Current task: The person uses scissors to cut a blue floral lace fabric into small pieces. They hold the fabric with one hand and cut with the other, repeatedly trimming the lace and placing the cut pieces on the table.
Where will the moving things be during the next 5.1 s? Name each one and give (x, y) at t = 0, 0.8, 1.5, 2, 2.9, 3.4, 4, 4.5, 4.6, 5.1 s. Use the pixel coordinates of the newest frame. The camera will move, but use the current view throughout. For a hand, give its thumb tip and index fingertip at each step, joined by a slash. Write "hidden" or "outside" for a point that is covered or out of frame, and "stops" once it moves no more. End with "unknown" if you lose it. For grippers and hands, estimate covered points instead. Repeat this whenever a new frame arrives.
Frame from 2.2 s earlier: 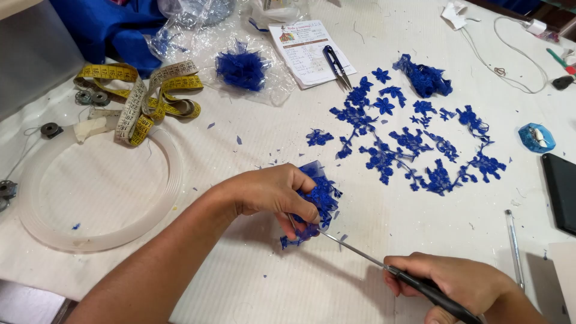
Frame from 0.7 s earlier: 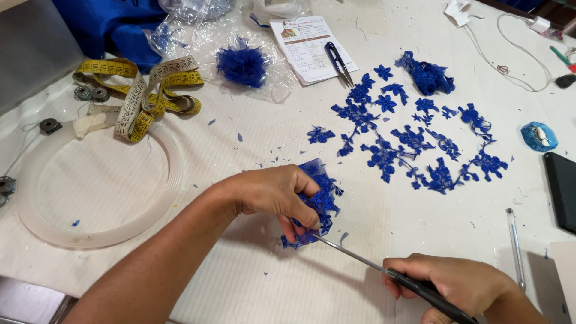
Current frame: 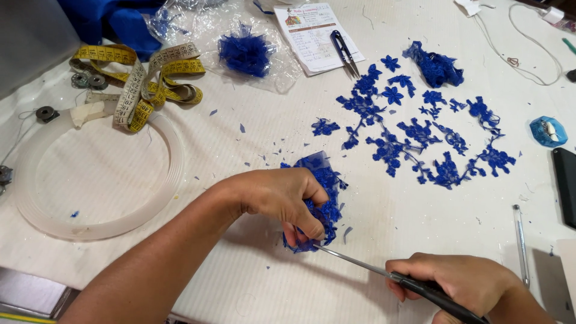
large black-handled scissors: (394, 276) (393, 281) (392, 281) (395, 279) (404, 235) (398, 234) (396, 234) (396, 229) stops
blue floral lace piece with sheer mesh: (320, 202) (321, 204) (322, 203) (323, 201) (327, 164) (332, 157) (339, 158) (335, 156) stops
left hand: (325, 241)/(312, 235) (324, 249)/(306, 239) (324, 251)/(309, 244) (325, 245)/(312, 240) (338, 167)/(334, 155) (348, 168)/(343, 154) (355, 174)/(354, 159) (349, 168)/(348, 154) (349, 169)/(346, 153) (348, 171)/(342, 154)
right hand: outside/(400, 302) outside/(396, 308) outside/(397, 307) outside/(398, 304) (390, 289)/(397, 251) (374, 283)/(397, 248) (374, 285)/(390, 243) (373, 275)/(393, 238) (372, 270)/(394, 234) (374, 265)/(396, 235)

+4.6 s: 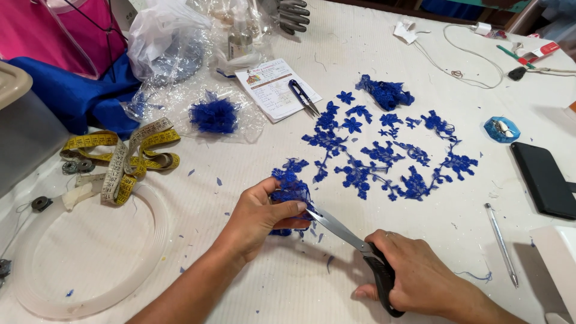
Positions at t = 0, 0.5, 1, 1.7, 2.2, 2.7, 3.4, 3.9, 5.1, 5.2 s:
large black-handled scissors: (367, 248) (366, 248) (366, 248) (368, 248) (347, 176) (349, 160) (341, 162) (337, 157) (371, 159) (381, 184)
blue floral lace piece with sheer mesh: (292, 196) (292, 198) (291, 198) (290, 198) (303, 202) (307, 210) stops
left hand: (305, 205)/(302, 191) (305, 207)/(299, 192) (306, 207)/(297, 191) (305, 205)/(298, 190) (315, 213)/(311, 181) (323, 224)/(317, 191) (319, 224)/(318, 177) (316, 218)/(295, 200) (315, 210)/(305, 213) (310, 207)/(301, 204)
right hand: (352, 294)/(369, 255) (354, 289)/(371, 255) (354, 289)/(369, 256) (357, 298)/(369, 260) (333, 209)/(333, 198) (329, 198)/(333, 178) (320, 200)/(331, 184) (322, 199)/(328, 177) (347, 206)/(354, 183) (367, 234)/(369, 208)

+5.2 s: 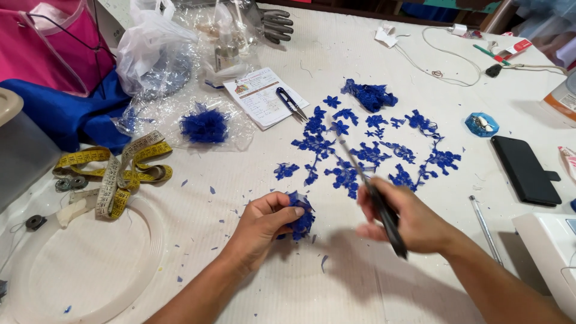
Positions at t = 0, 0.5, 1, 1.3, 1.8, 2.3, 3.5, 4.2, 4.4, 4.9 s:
large black-handled scissors: (367, 184) (370, 236) (371, 235) (372, 234) (370, 233) (364, 233) (361, 236) stops
left hand: (302, 210)/(293, 208) (299, 209)/(295, 194) stops
right hand: (357, 232)/(358, 207) (368, 283)/(376, 246) (367, 280)/(375, 243) (369, 278)/(375, 241) (366, 276)/(370, 238) (361, 273)/(368, 237) (355, 278)/(362, 246) stops

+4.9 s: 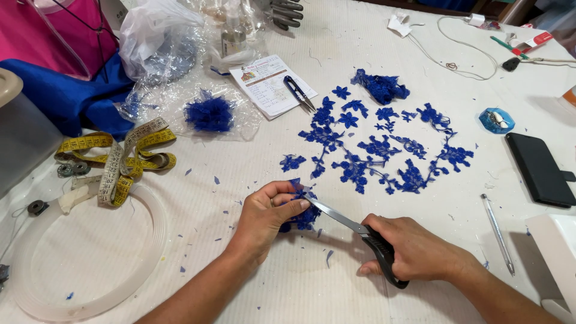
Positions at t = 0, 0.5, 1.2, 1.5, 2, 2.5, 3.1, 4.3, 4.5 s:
large black-handled scissors: (366, 232) (368, 231) (377, 238) (378, 235) (379, 233) (378, 242) stops
left hand: (307, 202)/(303, 188) (306, 200)/(301, 187) (306, 206)/(301, 192) (305, 209)/(308, 194) (305, 215)/(309, 193) (305, 214)/(309, 189) (308, 218)/(311, 192) (308, 224)/(311, 197) (307, 225)/(311, 197)
right hand: (359, 276)/(366, 241) (362, 278)/(369, 243) (400, 286)/(379, 259) (398, 283)/(377, 256) (399, 282)/(378, 254) (402, 289)/(385, 264) (391, 287)/(376, 267) (406, 284)/(368, 254) (403, 286)/(371, 260)

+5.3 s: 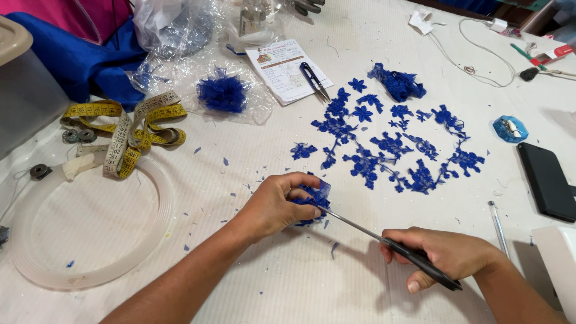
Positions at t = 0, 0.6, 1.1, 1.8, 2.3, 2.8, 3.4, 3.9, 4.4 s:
large black-handled scissors: (384, 240) (381, 237) (379, 236) (388, 235) (383, 169) (356, 157) (356, 152) (376, 177) (364, 240)
blue floral lace piece with sheer mesh: (312, 201) (311, 198) (310, 198) (311, 198) (317, 200) (314, 202) (314, 200) (310, 196) (294, 184)
left hand: (320, 213)/(323, 186) (322, 205)/(320, 180) (322, 203)/(320, 180) (320, 199)/(319, 177) (328, 201)/(324, 184) (327, 193)/(325, 185) (321, 199)/(322, 175) (319, 190)/(319, 171) (286, 152)/(290, 146)
right hand: (409, 282)/(376, 247) (405, 280)/(375, 257) (401, 280)/(376, 260) (412, 278)/(379, 251) (346, 210)/(363, 186) (324, 196)/(335, 175) (328, 192)/(338, 171) (348, 223)/(359, 200) (376, 294)/(356, 270)

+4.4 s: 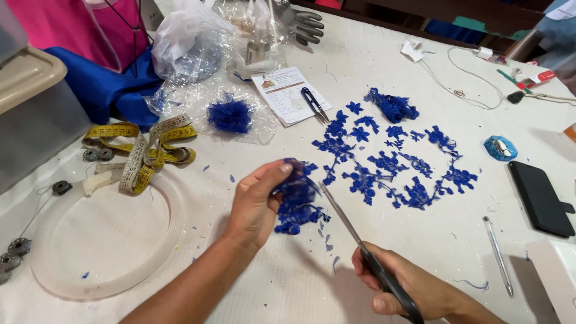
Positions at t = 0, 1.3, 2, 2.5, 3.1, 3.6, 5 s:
large black-handled scissors: (363, 249) (353, 253) (348, 248) (348, 248) (348, 247) (347, 247) (357, 245)
blue floral lace piece with sheer mesh: (297, 198) (304, 202) (310, 203) (311, 205) (311, 205) (311, 205) (312, 199)
left hand: (289, 168)/(293, 163) (307, 186)/(306, 170) (317, 198)/(310, 182) (319, 201)/(312, 187) (320, 201)/(311, 188) (319, 200)/(312, 186) (325, 214)/(317, 171)
right hand: (374, 299)/(356, 279) (360, 297)/(343, 280) (344, 286)/(337, 273) (340, 283)/(335, 271) (340, 282)/(336, 272) (338, 282)/(338, 272) (373, 286)/(350, 270)

